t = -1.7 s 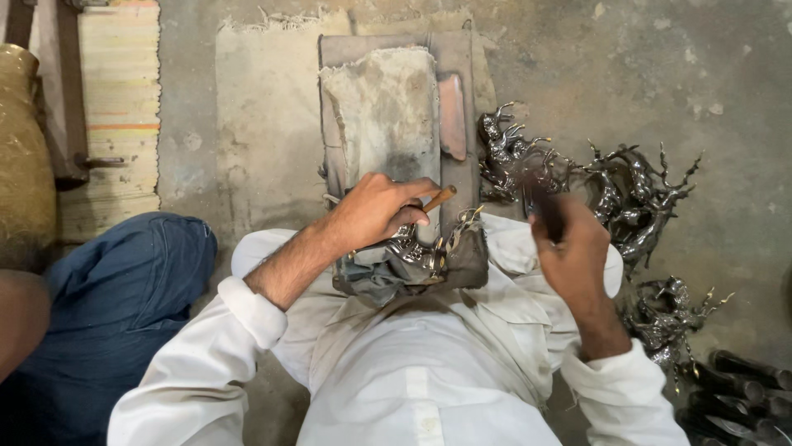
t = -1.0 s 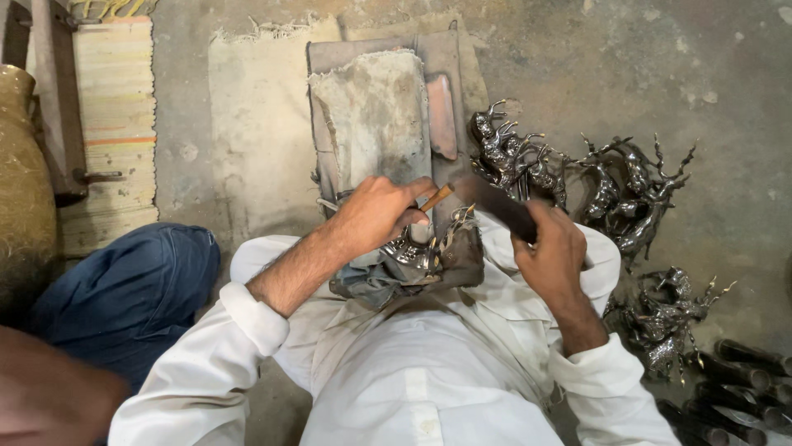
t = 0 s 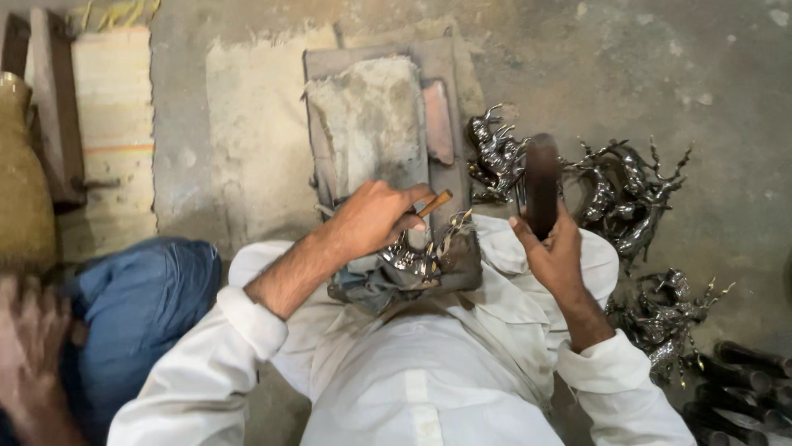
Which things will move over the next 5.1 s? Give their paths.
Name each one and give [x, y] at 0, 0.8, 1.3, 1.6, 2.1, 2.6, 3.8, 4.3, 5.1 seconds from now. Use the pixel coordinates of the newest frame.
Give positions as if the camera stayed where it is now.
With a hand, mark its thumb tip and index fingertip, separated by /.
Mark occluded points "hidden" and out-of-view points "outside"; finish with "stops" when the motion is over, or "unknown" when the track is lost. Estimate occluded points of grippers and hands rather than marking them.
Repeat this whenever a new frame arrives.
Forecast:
dark wooden mallet stick: [541, 192] [501, 216] [508, 239] [512, 236] [541, 237] [515, 244] [509, 235] [513, 235] [547, 232]
small orange-handled chisel: [433, 204] [416, 191] [430, 223] [432, 222] [432, 223] [432, 223] [423, 223] stops
left hand: [422, 224]/[432, 196] [414, 212]/[414, 183] [397, 235]/[423, 219] [401, 231]/[427, 216] [405, 232]/[431, 215] [405, 232]/[429, 216] [411, 235]/[418, 217] [394, 229]/[425, 213] [397, 227]/[425, 212]
right hand: [514, 220]/[528, 207] [514, 250]/[525, 230] [491, 257]/[510, 242] [508, 251]/[526, 228] [514, 253]/[529, 239] [512, 259]/[524, 240] [518, 252]/[525, 223] [525, 250]/[528, 222] [531, 238]/[549, 219]

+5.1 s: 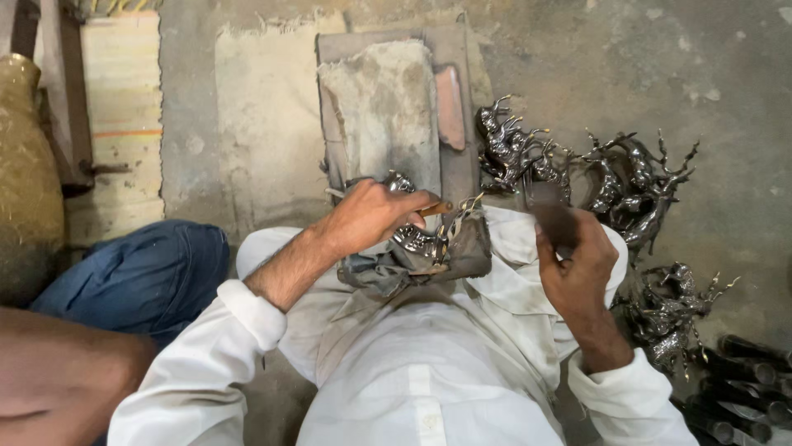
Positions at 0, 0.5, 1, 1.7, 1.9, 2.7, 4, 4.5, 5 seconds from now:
dark wooden mallet stick: [554, 223] [509, 219] [528, 193] [538, 195] [541, 197] [508, 204] [523, 181] [526, 176] [526, 168]
small orange-handled chisel: [433, 209] [422, 205] [427, 204] [429, 206] [431, 207] [407, 200] [407, 202] [418, 201] [413, 198]
left hand: [404, 217]/[433, 201] [404, 221]/[423, 198] [396, 216]/[424, 198] [394, 219]/[426, 200] [396, 218]/[430, 202] [419, 215]/[414, 187] [409, 216]/[405, 202] [410, 217]/[411, 200] [413, 212]/[405, 194]
right hand: [538, 229]/[556, 210] [507, 240]/[524, 218] [529, 207]/[534, 175] [541, 211]/[550, 186] [543, 212]/[553, 186] [505, 231]/[519, 214] [541, 187]/[526, 163] [534, 185]/[531, 161] [539, 181]/[541, 153]

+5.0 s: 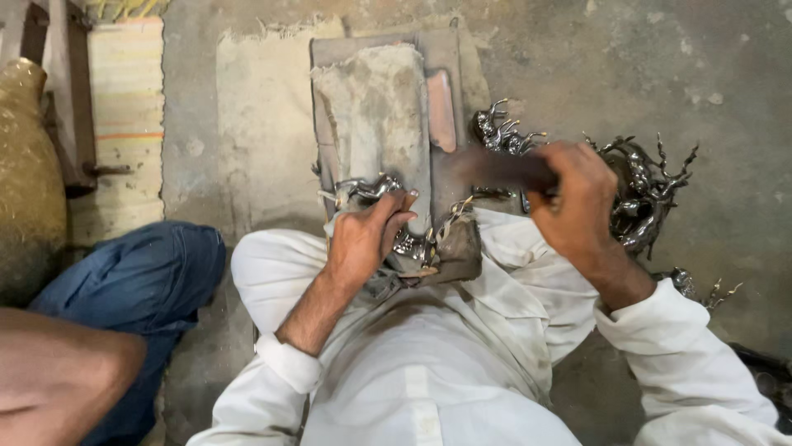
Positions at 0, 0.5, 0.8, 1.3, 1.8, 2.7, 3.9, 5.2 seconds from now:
dark wooden mallet stick: [520, 171] [500, 178] [507, 178] [504, 165] [508, 164] [505, 163] [500, 171] [512, 148]
small orange-handled chisel: [408, 201] [403, 194] [410, 194] [412, 195] [413, 194] [408, 186] [394, 176] [420, 186]
left hand: [408, 215]/[400, 197] [407, 210]/[398, 185] [405, 214]/[401, 194] [411, 210]/[402, 192] [413, 213]/[403, 193] [411, 207]/[401, 181] [407, 194]/[390, 170] [421, 204]/[410, 183]
right hand: [533, 185]/[534, 156] [516, 193]/[517, 170] [514, 191]/[513, 164] [516, 182]/[512, 153] [521, 178]/[518, 151] [523, 179]/[521, 152] [521, 193]/[513, 162] [510, 167]/[516, 144]

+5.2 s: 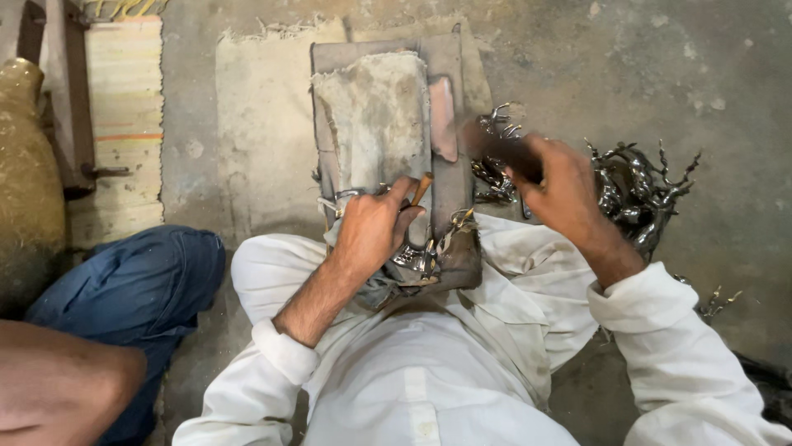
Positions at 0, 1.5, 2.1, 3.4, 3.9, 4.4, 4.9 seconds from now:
dark wooden mallet stick: [514, 154] [510, 259] [528, 235] [433, 80] [443, 92] [460, 122] [459, 115]
small orange-handled chisel: [421, 191] [347, 185] [391, 165] stops
shiny metal deer figurine: [412, 258] [400, 241] stops
left hand: [421, 209]/[410, 188] [361, 205]/[349, 184] [399, 188]/[386, 163] [398, 188]/[380, 170] stops
right hand: [511, 172]/[517, 150] [489, 261]/[489, 252] [515, 237]/[503, 226] [457, 121]/[457, 90] [460, 115]/[452, 82] [473, 135]/[450, 102] [467, 131]/[451, 105]

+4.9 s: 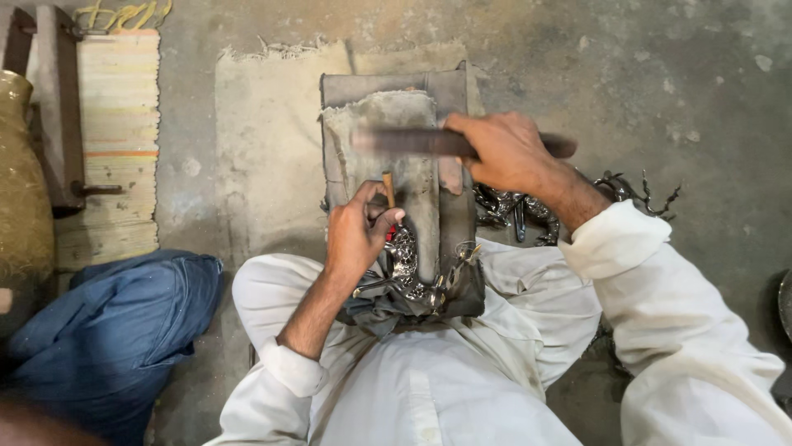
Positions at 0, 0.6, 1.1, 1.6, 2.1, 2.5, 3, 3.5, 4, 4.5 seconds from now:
dark wooden mallet stick: [458, 142] [460, 159] [461, 159] [460, 164] [461, 168] [451, 139] [469, 169] [481, 160] stops
left hand: [401, 210]/[385, 194] [403, 214]/[383, 195] [401, 214]/[383, 195] [403, 217]/[389, 195] [402, 218]/[390, 197] [401, 219]/[390, 196] [401, 221]/[388, 198] [401, 225]/[390, 203] stops
right hand: [466, 158]/[451, 132] [476, 175]/[455, 152] [475, 173]/[456, 149] [476, 180]/[455, 154] [477, 184]/[458, 160] [469, 176]/[469, 149] [483, 184]/[471, 161] [493, 174]/[483, 150] [502, 178]/[490, 154] [503, 179]/[493, 152]

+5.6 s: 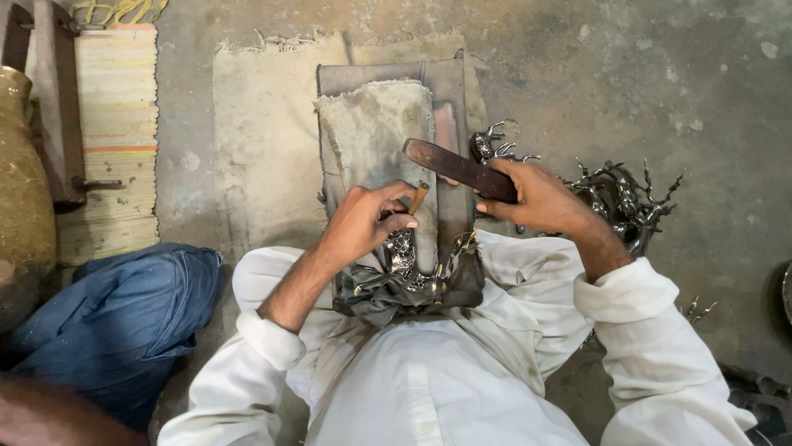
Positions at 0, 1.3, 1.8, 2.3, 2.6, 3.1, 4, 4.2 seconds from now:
dark wooden mallet stick: [470, 173] [494, 207] [496, 208] [506, 210] [532, 206] [508, 223] [532, 184] [510, 214]
small orange-handled chisel: [417, 201] [429, 207] [433, 208] [434, 211] [436, 212] [437, 213] [422, 203] [416, 198]
left hand: [416, 222]/[413, 196] [423, 227]/[430, 201] [420, 228]/[432, 199] [419, 231]/[436, 203] [420, 229]/[438, 203] [421, 229]/[441, 205] [416, 223]/[423, 195] [413, 218]/[415, 190]
right hand: [477, 210]/[486, 185] [516, 227]/[518, 205] [519, 232]/[522, 215] [513, 233]/[523, 213] [518, 233]/[536, 218] [524, 246]/[526, 223] [506, 215]/[522, 197] [520, 230]/[519, 205]

